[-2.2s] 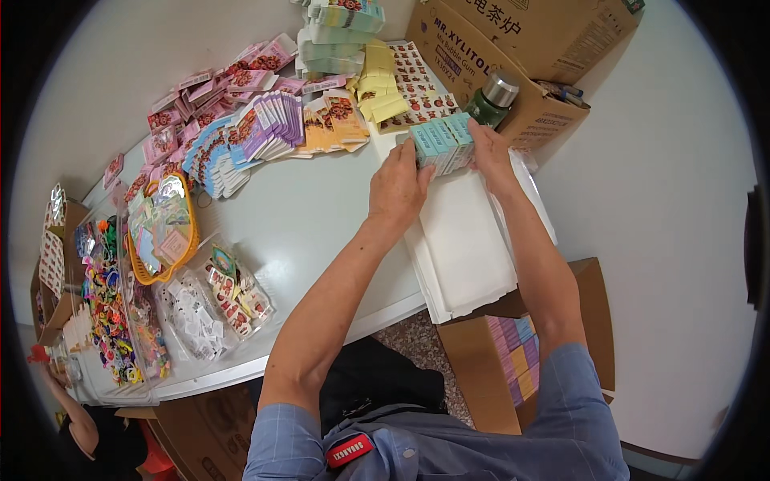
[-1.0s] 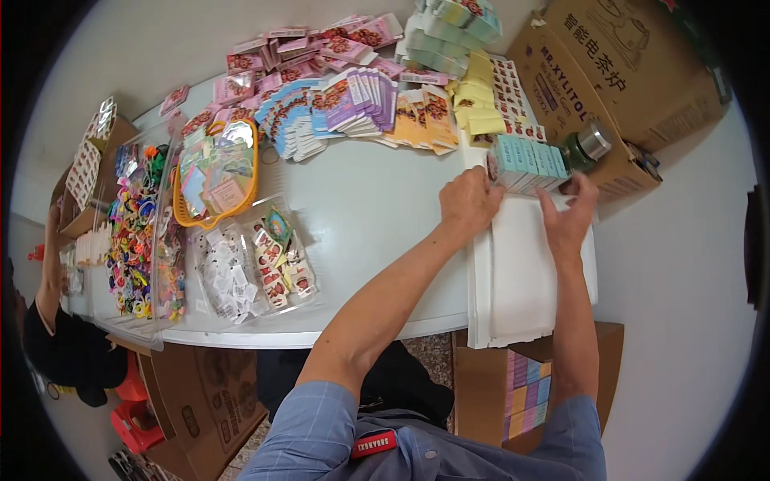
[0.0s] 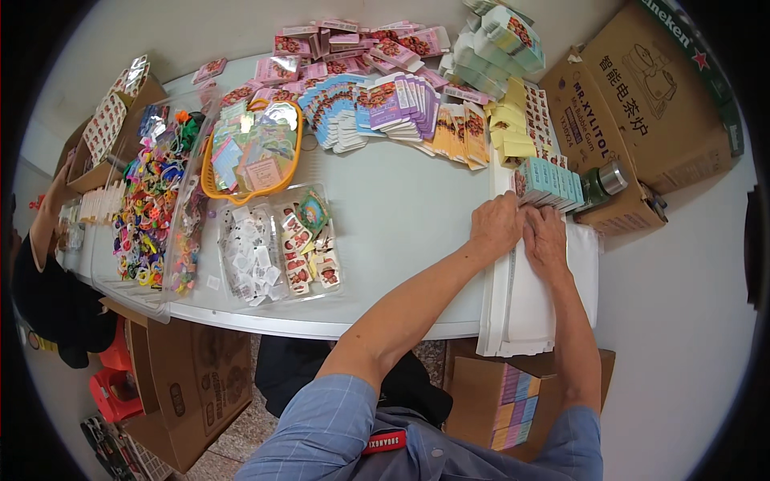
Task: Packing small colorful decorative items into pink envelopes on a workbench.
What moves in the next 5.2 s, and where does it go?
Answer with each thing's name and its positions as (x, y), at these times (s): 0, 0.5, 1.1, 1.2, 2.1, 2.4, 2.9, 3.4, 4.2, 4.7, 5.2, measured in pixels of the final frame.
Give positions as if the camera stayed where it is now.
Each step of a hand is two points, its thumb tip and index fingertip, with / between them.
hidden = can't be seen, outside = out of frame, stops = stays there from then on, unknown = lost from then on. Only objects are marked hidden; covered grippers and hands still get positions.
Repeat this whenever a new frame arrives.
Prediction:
left hand: (520, 211)/(511, 209) (472, 342)/(469, 326) (332, 351)/(327, 346) (336, 352)/(332, 346) (336, 364)/(331, 358) (345, 367)/(340, 362) (338, 354)/(334, 351) (337, 354)/(332, 342) (339, 352)/(333, 347) (338, 354)/(336, 340) (339, 353)/(336, 339)
right hand: (527, 226)/(527, 208) (524, 251)/(526, 239) (400, 265)/(398, 265) (399, 264)/(396, 265) (395, 265)/(394, 266) (396, 264)/(395, 264) (411, 89)/(429, 61) (398, 72)/(395, 44) (415, 206)/(386, 160) (341, 44)/(355, 16) (369, 24)/(373, 6)

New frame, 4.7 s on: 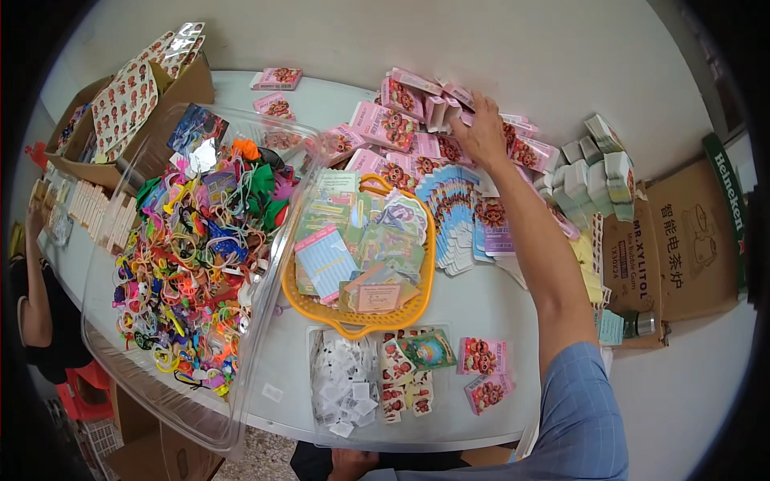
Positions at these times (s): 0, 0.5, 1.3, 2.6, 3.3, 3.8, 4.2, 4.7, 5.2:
pink printed box: hidden hidden hidden (367, 467) (368, 468) (390, 479) (378, 473) (359, 463) (346, 457)
green and black card: (427, 350) (427, 350) (427, 350) (427, 350) (422, 469) outside outside (358, 457) (341, 449)
left hand: (373, 442)/(372, 429) (374, 441)/(373, 429) (377, 441)/(371, 435) (373, 477)/(361, 452) (361, 473)/(356, 445) outside/(385, 460) (377, 480)/(373, 452) (352, 472)/(346, 445) (337, 465)/(329, 439)
right hand: (452, 119)/(474, 90) (500, 116)/(505, 92) (497, 188)/(505, 164) (432, 400)/(422, 383) (450, 446)/(426, 446) (420, 474)/(392, 472) outside/(361, 466) (396, 288)/(394, 247) (406, 277)/(403, 250)

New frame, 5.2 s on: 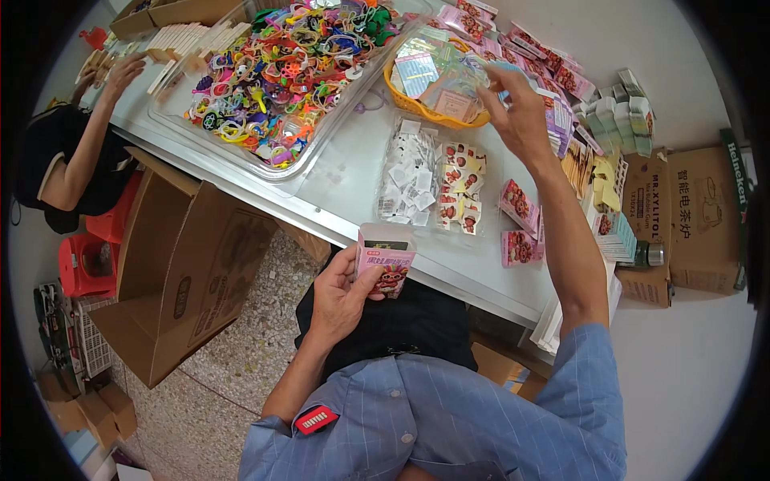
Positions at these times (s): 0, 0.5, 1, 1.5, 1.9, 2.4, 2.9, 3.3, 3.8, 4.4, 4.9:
pink printed box: (385, 265) (388, 266) (393, 266) (405, 270) (406, 274) (399, 274) (398, 268) (400, 269) (371, 263) (348, 263) (345, 260)
green and black card: (386, 245) (390, 245) (395, 248) (408, 255) (412, 260) (403, 259) (403, 246) (401, 250) (371, 250) (346, 247) (341, 246)
small cartoon sticker: hidden hidden (460, 176) (433, 256) hidden hidden hidden hidden hidden hidden hidden
small white packet: hidden hidden hidden hidden hidden (425, 186) (425, 206) hidden hidden hidden hidden
left hand: (375, 268)/(372, 244) (380, 269)/(377, 246) (385, 272)/(382, 249) (398, 279)/(392, 249) (399, 284)/(394, 253) (391, 282)/(385, 252) (392, 270)/(387, 239) (395, 273)/(389, 240) (363, 275)/(356, 246) (342, 274)/(334, 245) (339, 271)/(330, 245)
right hand: (479, 95)/(480, 77) (456, 186)/(457, 178) (462, 177)/(463, 175) (453, 252)/(447, 246) (441, 247)/(434, 233) (428, 192)/(429, 170) (450, 216)/(452, 214) (429, 250)/(426, 235) (272, 129)/(268, 118) (274, 110)/(274, 113) (296, 145)/(302, 136)

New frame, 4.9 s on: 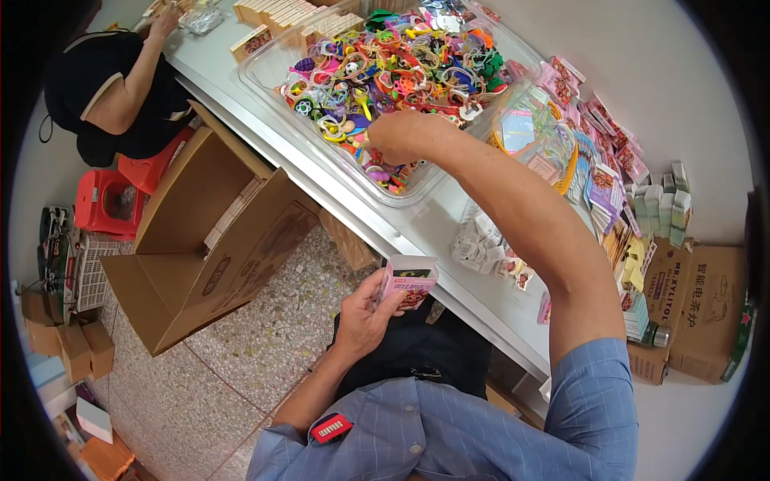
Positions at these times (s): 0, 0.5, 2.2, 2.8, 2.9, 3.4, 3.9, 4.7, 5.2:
pink printed box: (409, 286) (405, 283) (461, 310) (466, 329) (462, 337) (455, 364) (444, 362) (436, 361) (435, 362)
green and black card: (411, 273) (407, 271) (471, 293) (475, 318) (470, 328) hidden hidden hidden hidden
left hand: (402, 296)/(397, 267) (397, 293)/(392, 264) (458, 317)/(460, 288) (459, 335)/(462, 308) (457, 343)/(462, 321) (462, 354)/(467, 354) (449, 351)/(451, 351) (440, 352)/(445, 343) (439, 354)/(443, 346)
right hand: (385, 159)/(391, 151) (378, 146)/(377, 140) (499, 313)/(485, 298) (504, 324)/(493, 314) (491, 335)/(480, 326) (477, 363)/(473, 352) (461, 358)/(458, 351) (458, 355)/(451, 347) (455, 358)/(451, 352)

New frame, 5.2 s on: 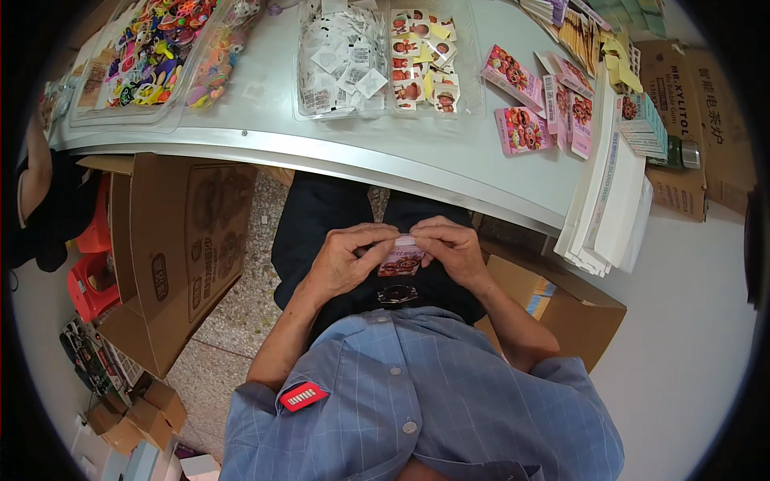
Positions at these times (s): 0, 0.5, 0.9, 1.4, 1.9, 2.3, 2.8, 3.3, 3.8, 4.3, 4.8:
pink printed box: (401, 256) (398, 241) (496, 202) (577, 186) stops
pink printed box: (557, 108) (557, 108) (557, 108) (557, 108) (590, 96) (437, 222) (363, 202) (362, 193) (352, 188) (376, 192) (387, 211)
pastel holographic card: hidden hidden hidden hidden hidden hidden hidden outside outside (404, 106) (391, 198)
left hand: (391, 245)/(395, 233) (379, 241)/(381, 231) (419, 216)/(421, 195) (437, 229)/(439, 221) (430, 228)/(427, 209) (439, 244)/(433, 195) (378, 223)/(361, 187) (377, 212)/(356, 176) (364, 205)/(342, 170) (383, 209)/(368, 165) (392, 234)/(380, 194)
right hand: (421, 243)/(412, 236) (403, 266)/(421, 216) (475, 242)/(511, 210) (577, 206)/(616, 193) (612, 131)/(616, 121) (486, 190)/(473, 176) outside outside outside (477, 87)/(475, 79) (432, 174)/(430, 168)

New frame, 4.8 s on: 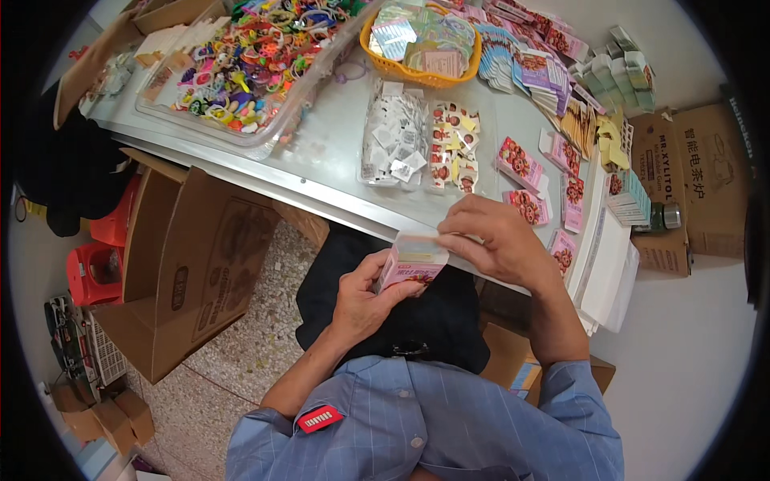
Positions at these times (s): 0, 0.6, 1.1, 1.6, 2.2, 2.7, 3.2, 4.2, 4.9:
pink printed box: (411, 267) (411, 267) (400, 259) (401, 260) (402, 254) (404, 258) (398, 258) (395, 252) (378, 245)
pastel holographic card: (421, 254) (414, 256) (403, 247) (403, 249) (407, 248) (411, 248) (405, 247) hidden (386, 234)
small cartoon sticker: hidden hidden hidden (444, 164) (411, 244) hidden hidden hidden hidden
small white packet: hidden hidden hidden hidden hidden hidden (412, 174) (409, 225) hidden
left hand: (414, 286)/(407, 253) (413, 284)/(406, 255) (405, 276)/(395, 246) (405, 276)/(395, 245) (410, 272)/(399, 240) (410, 276)/(400, 246) (404, 276)/(394, 246) (401, 269)/(390, 237) (388, 265)/(377, 235)
right hand: (454, 238)/(453, 233) (448, 176)/(452, 164) (470, 152)/(472, 151) (447, 174)/(449, 160) (433, 238)/(428, 228) (412, 168)/(418, 139) (415, 171)/(424, 160) (421, 236)/(423, 223) (400, 183)/(398, 174)

